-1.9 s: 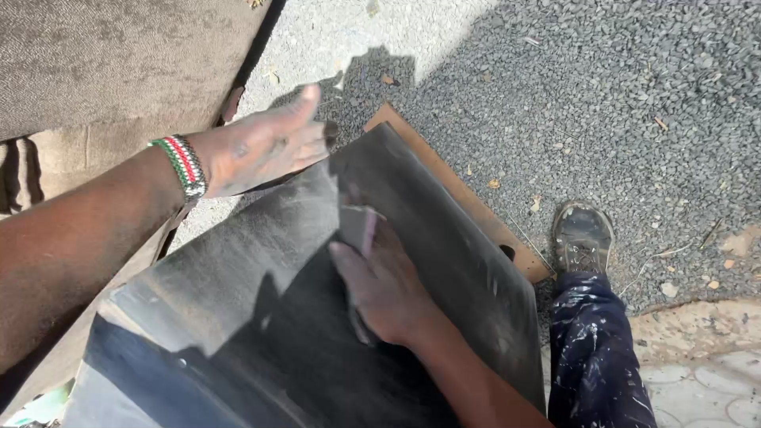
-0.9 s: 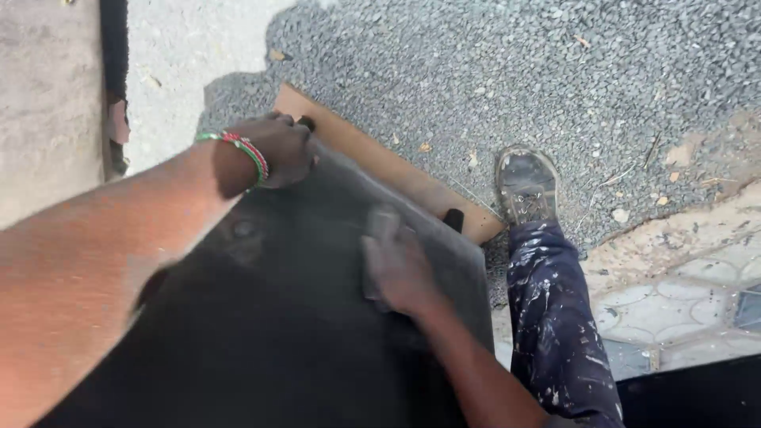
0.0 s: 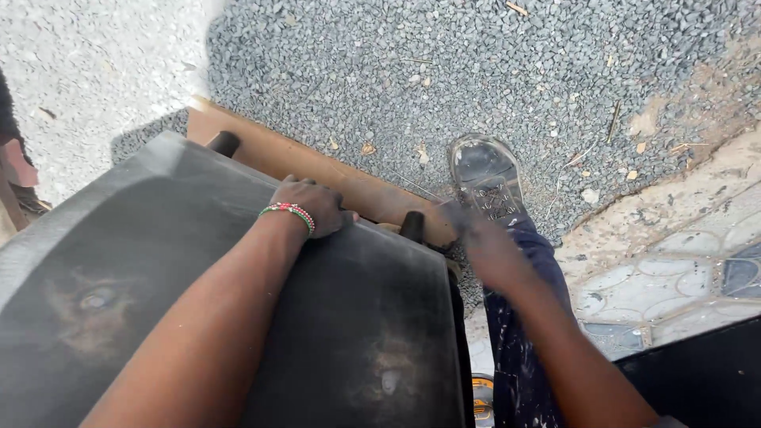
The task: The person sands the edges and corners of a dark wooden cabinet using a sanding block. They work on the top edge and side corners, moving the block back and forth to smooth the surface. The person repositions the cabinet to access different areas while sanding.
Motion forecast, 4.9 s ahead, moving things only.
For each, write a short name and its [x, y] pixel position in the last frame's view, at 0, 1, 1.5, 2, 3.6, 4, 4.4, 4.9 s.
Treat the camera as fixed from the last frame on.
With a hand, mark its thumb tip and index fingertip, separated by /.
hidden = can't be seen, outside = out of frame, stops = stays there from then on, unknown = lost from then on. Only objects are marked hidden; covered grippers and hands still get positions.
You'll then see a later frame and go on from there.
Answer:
folded dark sandpaper: [457, 221] [392, 220] [387, 217] [332, 192] [356, 199] [356, 195] [407, 216] [303, 246]
left hand: [350, 212]/[337, 211] [236, 141]/[133, 115] [256, 172]/[198, 146] [244, 154]/[226, 162] [277, 163]/[228, 161] [269, 156]/[226, 157] [236, 151]/[211, 145] [101, 178]/[149, 167]
right hand: [457, 237]/[457, 234] [381, 232]/[395, 203] [364, 229]/[382, 213] [311, 210]/[326, 186] [336, 211]/[351, 189] [343, 210]/[353, 199] [388, 224]/[418, 211] [297, 260]/[302, 219]

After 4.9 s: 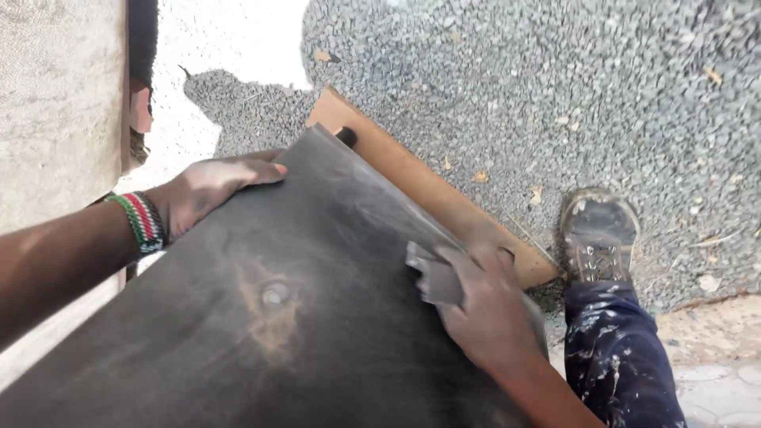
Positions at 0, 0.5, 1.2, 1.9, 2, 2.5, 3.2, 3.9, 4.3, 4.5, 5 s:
folded dark sandpaper: [435, 277] [490, 289] [268, 154] [462, 257] [374, 192] [484, 213] [444, 209] [461, 218] [472, 235] [384, 145] [399, 208]
left hand: [279, 168]/[304, 159] [283, 163]/[308, 143] [253, 84]/[291, 126] [246, 71]/[324, 129] [271, 91]/[320, 133] [314, 157]/[295, 124] [326, 160]/[309, 103] [317, 147]/[308, 104] [323, 148]/[312, 105] [330, 152]/[330, 120] [320, 149]/[315, 103]
right hand: [428, 290]/[439, 248] [484, 315]/[493, 287] [234, 165]/[241, 131] [454, 269]/[456, 255] [362, 196]/[362, 198] [490, 190]/[486, 177] [421, 212]/[426, 200] [449, 226]/[451, 205] [456, 233]/[463, 211] [371, 163]/[384, 139] [412, 221]/[400, 202]

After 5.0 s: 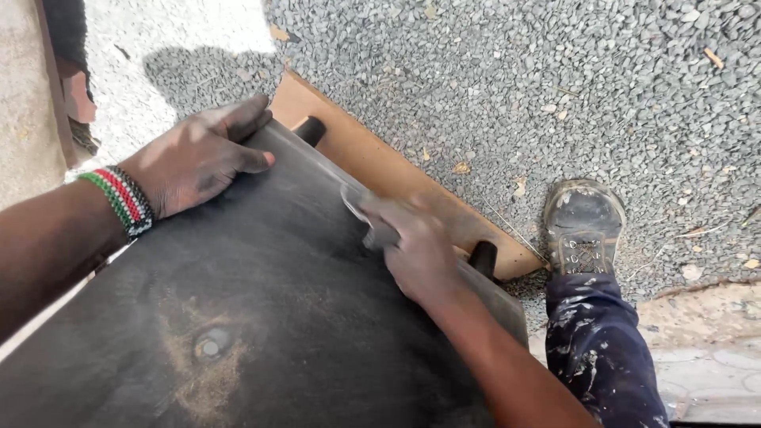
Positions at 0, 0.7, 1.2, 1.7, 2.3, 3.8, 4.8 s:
folded dark sandpaper: [369, 218] [424, 251] [443, 290] outside [336, 245] [291, 113] [289, 107]
left hand: [271, 159]/[264, 99] [268, 124]/[257, 95] [246, 139]/[220, 154] outside/[83, 317] [43, 93]/[190, 123] [201, 60]/[229, 90] [204, 59]/[231, 93]
right hand: [384, 232]/[370, 210] [427, 245]/[410, 227] [436, 317]/[428, 262] outside [339, 295]/[328, 220] [239, 113]/[271, 115] [249, 115]/[285, 94]

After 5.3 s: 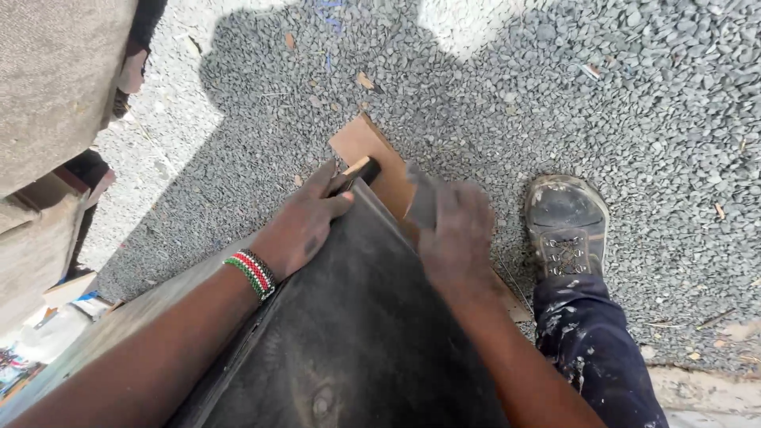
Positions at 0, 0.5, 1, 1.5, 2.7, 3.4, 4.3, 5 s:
folded dark sandpaper: [420, 200] [413, 205] [394, 215] [425, 252] [386, 213] [406, 233] [436, 199] [467, 307]
left hand: [361, 182]/[336, 160] [356, 188]/[359, 175] [353, 206]/[355, 177] [356, 224]/[357, 199] [361, 202]/[361, 182] [331, 181]/[349, 180] [356, 190]/[363, 167] [349, 196]/[358, 191]
right hand: [424, 221]/[434, 186] [404, 220]/[426, 158] [383, 219]/[388, 209] [415, 254]/[419, 245] [389, 213]/[383, 205] [396, 230]/[399, 228] [444, 226]/[450, 174] [454, 306]/[463, 285]

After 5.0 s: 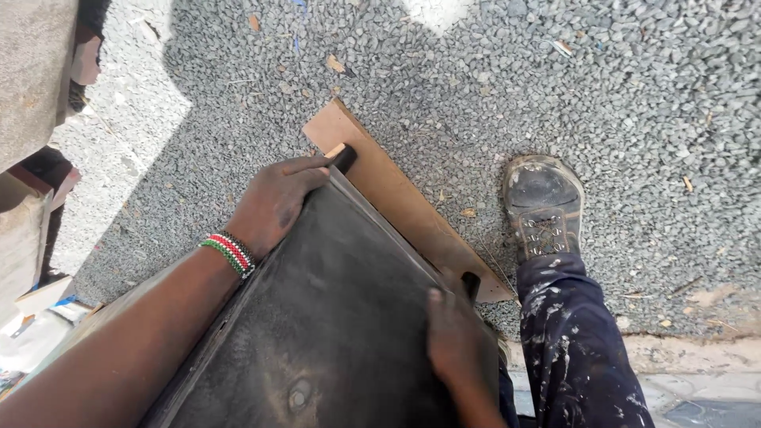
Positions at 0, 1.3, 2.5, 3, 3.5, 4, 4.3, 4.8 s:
folded dark sandpaper: [449, 291] [359, 172] [361, 175] [372, 189] [375, 196] [345, 164] [352, 168] [389, 208]
left hand: [321, 185]/[331, 180] [323, 176]/[337, 169] [327, 184]/[337, 162] [327, 184]/[335, 164] [326, 183]/[330, 162] [327, 187]/[329, 169] stops
right hand: [436, 291]/[445, 269] [338, 187]/[359, 170] [338, 185]/[352, 172] [348, 202]/[362, 186] [342, 207]/[361, 191] [320, 164]/[329, 163] [326, 176]/[336, 169] [369, 216]/[381, 212]

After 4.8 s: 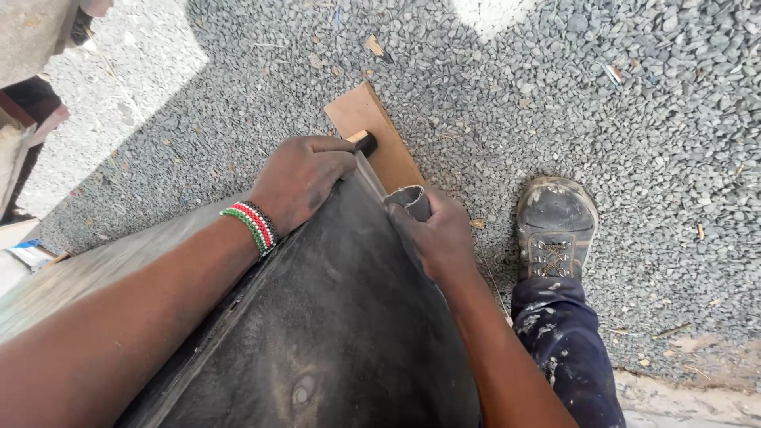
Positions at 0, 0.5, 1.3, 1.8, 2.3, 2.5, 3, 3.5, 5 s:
folded dark sandpaper: [408, 203] [396, 189] [451, 315] [435, 412] outside outside outside outside outside
left hand: [348, 171]/[349, 153] [335, 137]/[351, 143] [328, 105]/[357, 79] outside unknown
right hand: [387, 208]/[397, 207] [389, 189]/[386, 162] [438, 308]/[432, 321] [405, 421]/[454, 380] outside outside outside outside outside

